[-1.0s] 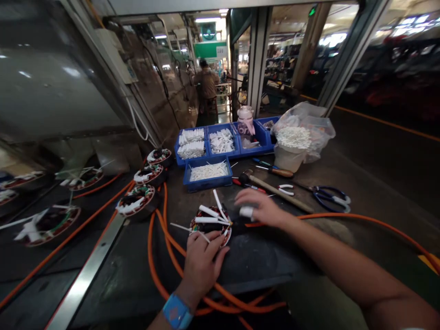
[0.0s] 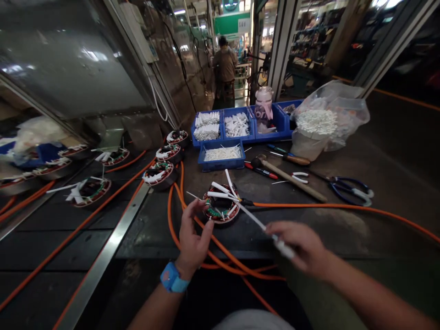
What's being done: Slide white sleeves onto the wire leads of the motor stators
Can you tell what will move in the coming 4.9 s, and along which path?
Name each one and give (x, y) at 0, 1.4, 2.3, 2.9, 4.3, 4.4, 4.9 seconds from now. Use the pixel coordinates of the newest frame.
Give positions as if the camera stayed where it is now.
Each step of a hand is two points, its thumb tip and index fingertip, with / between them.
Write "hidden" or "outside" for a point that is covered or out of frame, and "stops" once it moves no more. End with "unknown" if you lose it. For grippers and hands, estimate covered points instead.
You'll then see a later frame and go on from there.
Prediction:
long orange cable: (323, 205) (323, 205) (323, 205) (323, 205) (283, 168) stops
thin white cable tie: (253, 217) (235, 213) (235, 211) hidden hidden hidden hidden
left hand: (210, 220)/(198, 200) (231, 210)/(238, 209) (233, 216)/(240, 215) (225, 221)/(222, 199) (221, 226)/(217, 212) (221, 225)/(217, 207) (222, 220)/(219, 217)
right hand: (280, 245)/(274, 244) (236, 219)/(242, 213) (238, 224)/(242, 232) (248, 196)/(242, 190) (243, 173)/(238, 162) (235, 201)/(227, 176) (225, 222)/(218, 191)

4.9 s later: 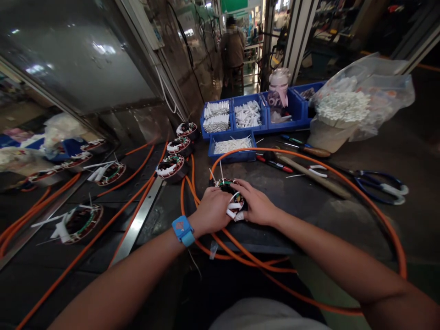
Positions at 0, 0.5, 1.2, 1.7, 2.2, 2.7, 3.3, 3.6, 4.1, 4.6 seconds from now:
wide white sleeve: hidden hidden hidden hidden hidden hidden hidden (269, 167) (248, 227) (247, 221)
left hand: (234, 214)/(231, 211) (203, 200)/(220, 195) (231, 220)/(229, 214) (234, 222)/(229, 213) (238, 220)/(231, 214) (237, 221)/(235, 201) (233, 217)/(232, 203) (237, 222)/(233, 203) (236, 225)/(236, 201) (232, 224)/(236, 200)
right hand: (237, 216)/(229, 185) (241, 218)/(229, 200) (250, 200)/(246, 207) (246, 204)/(246, 206) (245, 212)/(235, 211) (248, 178)/(240, 171) (255, 119)/(253, 117) (277, 167)/(275, 158) (258, 238)/(256, 231) (248, 224)/(241, 217)

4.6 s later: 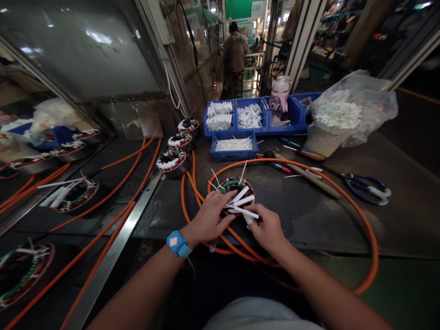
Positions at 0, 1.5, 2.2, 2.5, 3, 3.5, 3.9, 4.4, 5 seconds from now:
wide white sleeve: (249, 214) (238, 212) (242, 205) (243, 207) (243, 206) stops
left hand: (235, 216)/(240, 193) (231, 212)/(237, 194) (240, 211)/(242, 196) (240, 214)/(240, 197) (243, 214)/(240, 199) (245, 214)/(240, 198) (247, 215)/(242, 200) (247, 213)/(243, 197) (243, 212)/(242, 194)
right hand: (250, 217)/(243, 210) (247, 220)/(248, 219) (247, 200)/(245, 202) (250, 198)/(247, 201) (248, 197)/(247, 199) (248, 195)/(245, 198) (247, 195)/(242, 198) (330, 124)/(334, 140) (316, 164)/(314, 158)

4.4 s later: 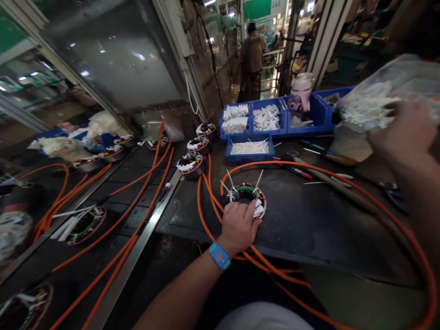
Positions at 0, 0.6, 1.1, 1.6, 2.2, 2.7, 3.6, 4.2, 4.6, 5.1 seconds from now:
thin white cable tie: hidden hidden (280, 236) (265, 219) (263, 205) (263, 203) (262, 205) (259, 197) (257, 192) (254, 186)
left hand: (261, 221)/(257, 203) (257, 218)/(256, 200) (255, 215)/(258, 200) (255, 214)/(248, 187) (255, 215)/(263, 205) (255, 214)/(263, 204) (255, 216)/(262, 204) (256, 214)/(256, 206) (263, 217)/(252, 215) (251, 227)/(251, 210)
right hand: (363, 126)/(368, 144) (342, 173)/(340, 166) (312, 284)/(304, 281) (270, 223)/(267, 222) (259, 216)/(268, 212) (260, 215)/(268, 211) (261, 211)/(263, 211) (254, 192)/(257, 193) (252, 200)/(255, 202) (276, 213)/(275, 211)

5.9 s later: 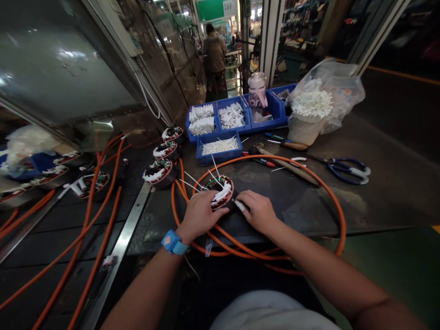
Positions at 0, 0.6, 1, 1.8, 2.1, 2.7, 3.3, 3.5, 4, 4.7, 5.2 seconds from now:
round motor stator with white sleeved leads: (217, 192) (224, 199) (223, 199) (221, 194) (221, 196) stops
thin white cable tie: hidden hidden hidden hidden hidden (242, 229) (237, 232) (238, 232) (228, 219) (230, 223) (234, 231)
left hand: (227, 209)/(223, 196) (233, 217)/(229, 203) (233, 216)/(230, 200) (229, 210)/(230, 193) (220, 212)/(226, 203) (220, 212)/(225, 195) (221, 211)/(225, 192) (221, 212)/(225, 192) (220, 213)/(229, 206) (221, 213)/(218, 192) (222, 212)/(224, 192)
right hand: (240, 205)/(235, 202) (243, 167)/(240, 166) (237, 141)/(231, 141) (316, 117)/(315, 108) unknown

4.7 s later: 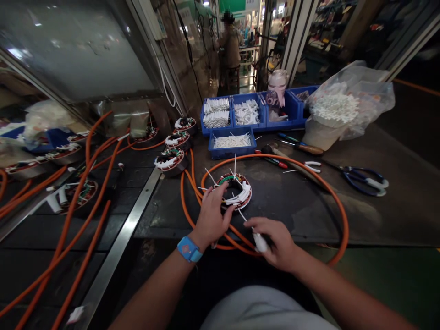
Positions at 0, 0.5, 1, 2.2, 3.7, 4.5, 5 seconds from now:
thin white cable tie: (243, 217) (247, 226) (241, 210) (241, 200) (231, 206) stops
left hand: (232, 206)/(231, 185) (233, 206)/(237, 186) (232, 207)/(241, 200) (231, 208)/(242, 201) (237, 210)/(234, 208) (239, 212)/(238, 203) (238, 209)/(240, 200)
right hand: (258, 240)/(250, 235) (263, 260)/(250, 256) (242, 220)/(245, 212) (242, 209)/(242, 207) (266, 166)/(261, 160) unknown

